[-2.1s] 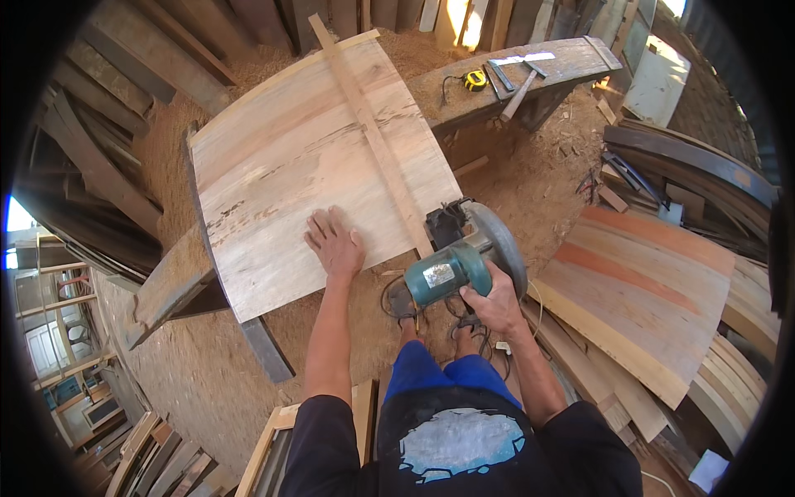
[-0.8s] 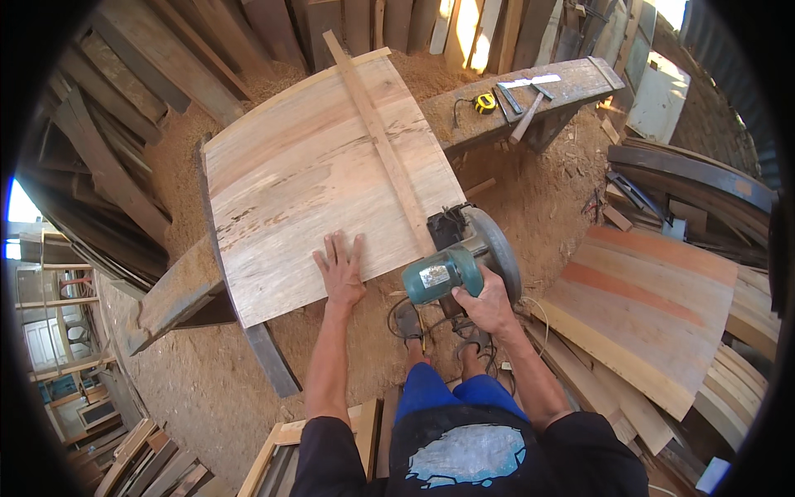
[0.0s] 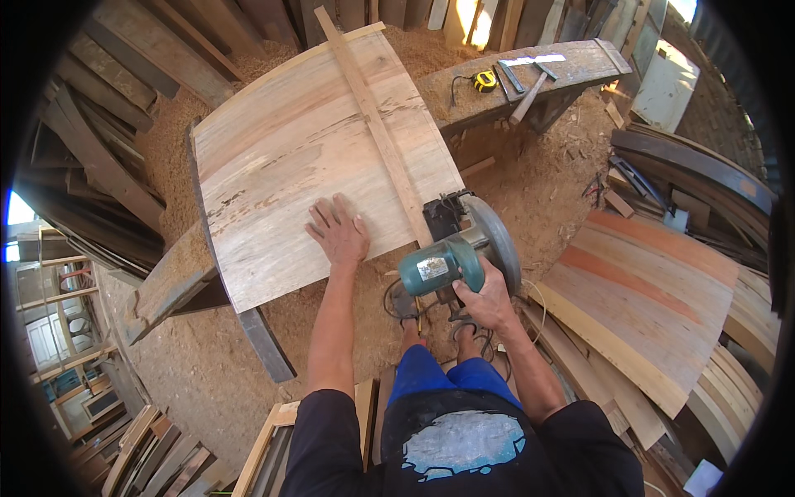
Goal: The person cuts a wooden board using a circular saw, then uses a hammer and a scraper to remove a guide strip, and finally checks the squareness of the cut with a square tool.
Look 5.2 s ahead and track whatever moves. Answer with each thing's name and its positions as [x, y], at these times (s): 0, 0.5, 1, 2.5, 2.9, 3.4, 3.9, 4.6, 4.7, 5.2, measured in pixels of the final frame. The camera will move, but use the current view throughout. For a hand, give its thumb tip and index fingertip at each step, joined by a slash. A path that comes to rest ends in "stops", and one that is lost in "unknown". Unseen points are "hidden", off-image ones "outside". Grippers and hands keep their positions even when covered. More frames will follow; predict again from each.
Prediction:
teal circular saw: [458, 252] [459, 253] [460, 257] [500, 281] [534, 294] [530, 284] [525, 285] [520, 278] stops
right hand: [457, 283]/[460, 262] [456, 285]/[460, 265] [459, 290]/[462, 276] [502, 312]/[506, 292] [530, 320]/[533, 307] [528, 307]/[530, 294] [524, 305]/[525, 295] [519, 299]/[519, 289] stops

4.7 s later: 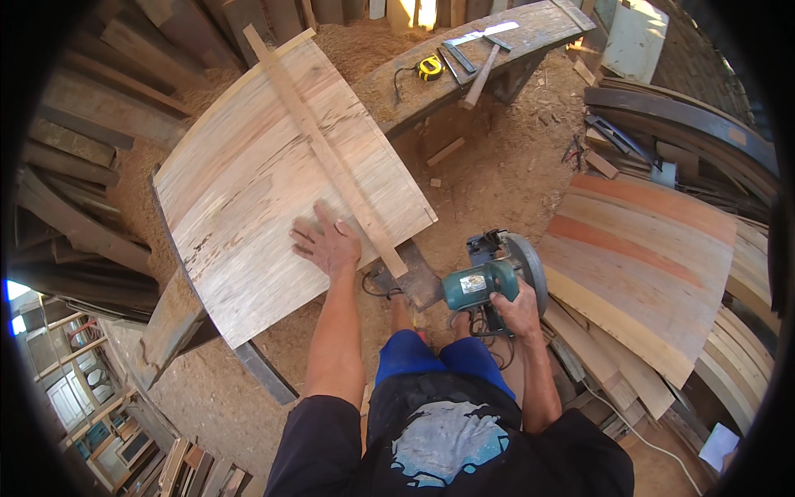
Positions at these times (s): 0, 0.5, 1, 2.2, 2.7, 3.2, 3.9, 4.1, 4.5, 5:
teal circular saw: [494, 273] [496, 271] [493, 268] [493, 267] [449, 262] [436, 264] [425, 264] [424, 264] [421, 262] [417, 258]
right hand: [495, 295]/[496, 284] [496, 293]/[497, 281] [499, 295]/[499, 281] [495, 299]/[498, 281] [455, 299]/[456, 278] [441, 300]/[441, 279] [429, 303]/[430, 284] [428, 303]/[429, 284] [424, 301]/[426, 283] [422, 294]/[422, 279]

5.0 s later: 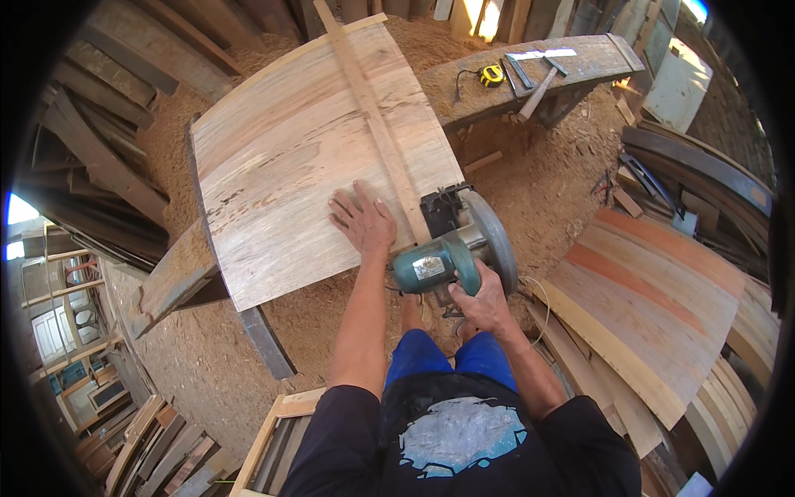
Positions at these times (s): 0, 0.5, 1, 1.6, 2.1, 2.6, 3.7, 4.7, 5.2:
teal circular saw: [455, 250] [451, 241] [447, 231] [442, 217] [436, 200] [430, 184] [419, 157] [407, 131] [403, 122]
right hand: [454, 286]/[456, 272] [450, 276]/[452, 261] [448, 266]/[447, 250] [444, 250]/[441, 233] [437, 233]/[434, 213] [431, 216]/[428, 196] [415, 182]/[418, 170] [401, 150]/[407, 144] [396, 139]/[401, 130]

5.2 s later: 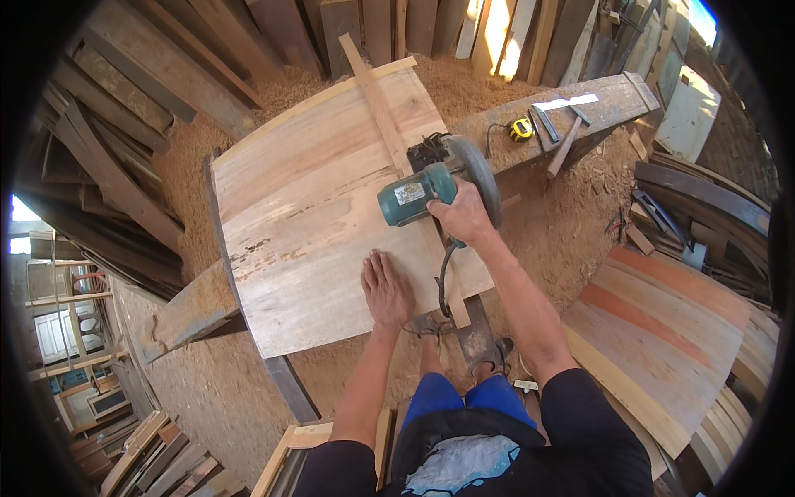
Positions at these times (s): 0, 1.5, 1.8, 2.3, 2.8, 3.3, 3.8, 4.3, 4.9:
teal circular saw: [439, 184] [427, 156] [424, 148] [418, 137] [419, 139] [420, 138] [411, 121] [403, 109] [397, 98]
left hand: [402, 277]/[381, 255] [402, 228]/[372, 209] [401, 228]/[370, 209] unknown
right hand: [432, 202]/[435, 191] [420, 172]/[425, 162] [416, 164]/[422, 156] [411, 152]/[417, 145] [413, 150]/[419, 145] [412, 152]/[418, 144] [402, 135]/[408, 131] [396, 124]/[402, 120] [392, 111]/[396, 107]

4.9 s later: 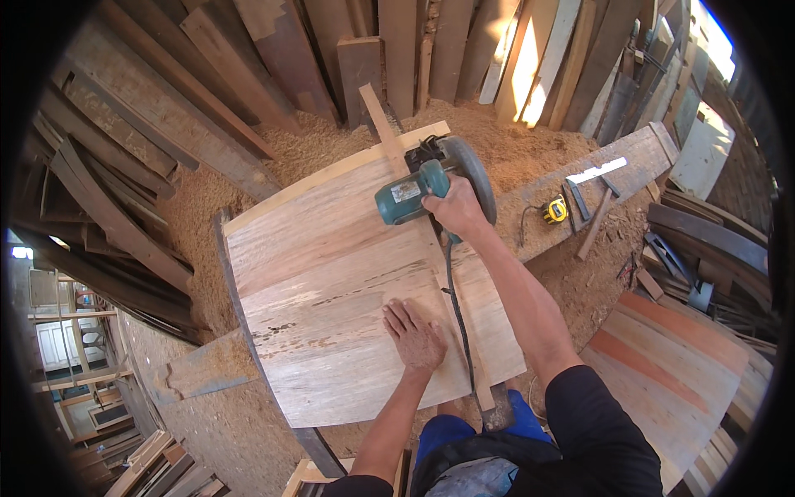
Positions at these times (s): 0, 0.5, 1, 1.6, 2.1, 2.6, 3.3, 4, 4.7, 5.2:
teal circular saw: [434, 183] [434, 177] [431, 178] [434, 177] [426, 177] [436, 175] [426, 163] [421, 152] [413, 136] [407, 122]
right hand: [428, 199]/[431, 191] [423, 189]/[429, 183] [418, 182]/[425, 177] [422, 185]/[427, 180] [415, 183]/[423, 184] [425, 187]/[428, 177] [418, 175]/[420, 170] [413, 164]/[415, 159] [402, 143]/[407, 139] [395, 129]/[401, 123]

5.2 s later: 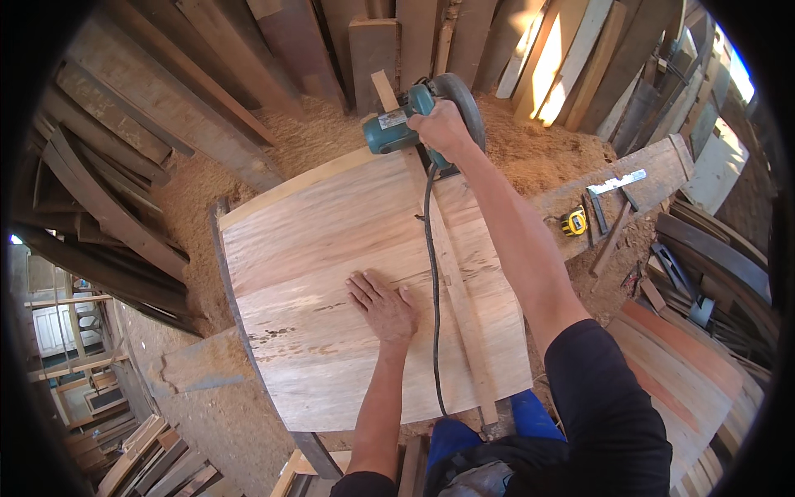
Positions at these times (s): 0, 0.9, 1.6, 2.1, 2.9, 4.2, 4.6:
teal circular saw: [424, 116] [600, 249] [584, 401] [578, 399] [583, 396] [581, 369] [588, 354]
right hand: [410, 123]/[417, 116] [600, 277]/[602, 247] [581, 409]/[584, 401] [577, 402]/[581, 393] [579, 400]/[582, 395] [577, 374]/[578, 368] [578, 362]/[579, 355]

